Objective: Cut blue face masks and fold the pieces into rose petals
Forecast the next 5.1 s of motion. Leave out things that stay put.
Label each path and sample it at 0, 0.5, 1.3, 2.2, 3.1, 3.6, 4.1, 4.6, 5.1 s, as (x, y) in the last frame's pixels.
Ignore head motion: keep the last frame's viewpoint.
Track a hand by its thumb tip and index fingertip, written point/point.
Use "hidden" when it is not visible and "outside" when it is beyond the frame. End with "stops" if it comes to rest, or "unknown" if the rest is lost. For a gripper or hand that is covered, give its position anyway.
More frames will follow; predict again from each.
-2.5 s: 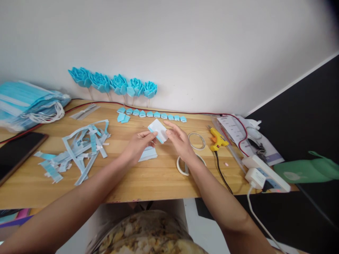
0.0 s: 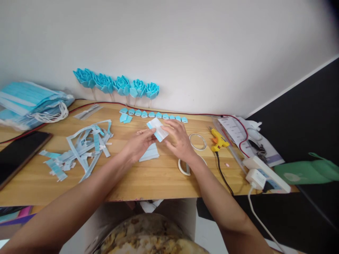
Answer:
left hand: (157, 129)/(160, 130) (159, 131)/(161, 133) (163, 131)/(167, 129) (161, 131)/(163, 128) (160, 129)/(163, 128) (163, 133)/(166, 131) (161, 133)/(164, 135) (160, 132)/(158, 139) (159, 131)/(158, 140)
right hand: (167, 139)/(160, 127) (163, 139)/(158, 138) (168, 137)/(157, 136) (165, 135)/(165, 131) (172, 129)/(167, 122) (165, 134)/(165, 125) (165, 134)/(164, 125) (159, 141)/(161, 124) (160, 142)/(160, 125)

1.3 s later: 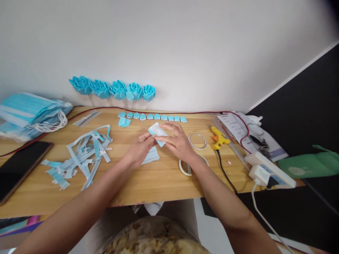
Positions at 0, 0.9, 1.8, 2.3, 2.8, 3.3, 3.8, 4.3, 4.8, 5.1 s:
left hand: (160, 134)/(165, 131) (159, 133)/(161, 130) (158, 132)/(161, 130) (161, 136)/(165, 132) (159, 135)/(162, 137) (158, 134)/(157, 142) (157, 133)/(156, 142) (159, 136)/(160, 141) (155, 131)/(157, 133) (156, 133)/(158, 134)
right hand: (166, 139)/(155, 139) (163, 137)/(163, 133) (170, 131)/(165, 124) (164, 136)/(163, 126) (164, 136)/(162, 127) (158, 143)/(159, 126) (159, 144)/(158, 127) (159, 143)/(159, 127) (170, 135)/(167, 119) (165, 140)/(154, 136)

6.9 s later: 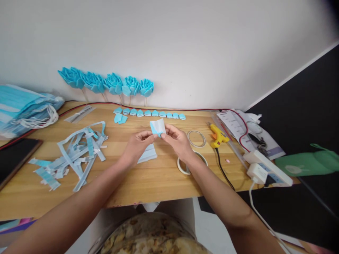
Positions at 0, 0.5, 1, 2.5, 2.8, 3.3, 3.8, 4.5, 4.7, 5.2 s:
folded blue and white mask piece: (158, 128) (161, 132) (161, 136) (157, 137) (155, 138) (160, 135) (159, 132) (157, 131) stops
left hand: (159, 135)/(157, 139) (157, 135)/(156, 140) (160, 138)/(159, 143) (155, 132)/(153, 141) (155, 132)/(150, 143) (157, 134)/(156, 139) (160, 137)/(158, 144) stops
right hand: (161, 135)/(159, 124) (158, 138)/(159, 130) (160, 136)/(161, 137) (166, 130)/(159, 130) (160, 135)/(161, 143) (160, 136)/(162, 140) (162, 135)/(164, 139) (162, 134)/(164, 134) (161, 136)/(161, 137) (161, 136)/(162, 138)

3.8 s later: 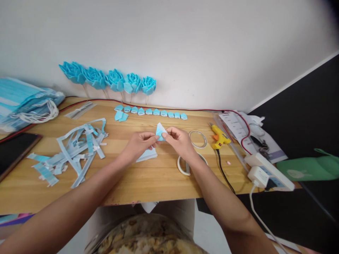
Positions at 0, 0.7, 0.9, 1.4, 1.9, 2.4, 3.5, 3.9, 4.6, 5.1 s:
left hand: (161, 136)/(159, 143) (159, 136)/(158, 143) (159, 136)/(158, 143) (158, 136)/(157, 143) (156, 137)/(156, 145) (157, 132)/(156, 139) (155, 128)/(154, 138) (157, 135)/(154, 135) (157, 132)/(154, 137) (159, 135)/(154, 141)

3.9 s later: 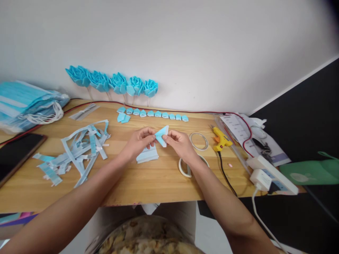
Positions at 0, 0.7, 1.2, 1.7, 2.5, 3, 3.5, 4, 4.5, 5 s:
left hand: (158, 136)/(156, 137) (158, 134)/(156, 138) (161, 137)/(156, 143) (163, 136)/(158, 144) (158, 131)/(153, 142) (159, 132)/(154, 142) (160, 134)/(154, 143) (162, 136)/(157, 143) (162, 143)/(156, 149) (163, 144)/(158, 147)
right hand: (163, 137)/(167, 143) (163, 137)/(168, 143) (168, 131)/(166, 142) (163, 137)/(166, 143) (166, 138)/(161, 129) (163, 137)/(161, 138) (163, 137)/(163, 130) (163, 138)/(159, 133) (161, 140)/(161, 139) (164, 137)/(161, 138)

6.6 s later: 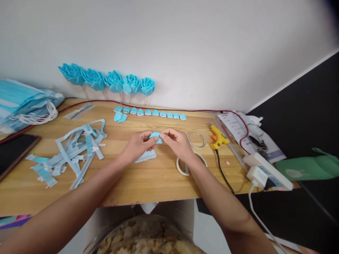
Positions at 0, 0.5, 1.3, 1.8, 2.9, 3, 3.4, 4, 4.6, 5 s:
folded blue and white mask piece: (156, 138) (157, 137) (154, 134) (155, 135) (156, 135) (155, 136) (154, 136) (155, 135) (157, 136) (151, 129)
thin silver wire coil: (196, 140) (196, 140) (196, 140) (196, 140) (196, 140) (196, 140) (196, 140) (196, 138) (197, 137) (180, 130)
left hand: (160, 138)/(153, 145) (161, 137)/(154, 144) (157, 133)/(152, 141) (158, 135)/(153, 142) (159, 135)/(154, 140) (159, 135)/(153, 141) (160, 137)/(154, 143) (156, 136)/(153, 142) (158, 137)/(155, 144) (153, 128)/(155, 132)
right hand: (160, 135)/(160, 138) (161, 134)/(161, 137) (159, 137)/(160, 141) (161, 134)/(162, 138) (161, 133)/(160, 142) (160, 135)/(161, 141) (159, 135)/(162, 143) (184, 124)/(179, 122) (200, 143)/(200, 145) (198, 134)/(193, 135)

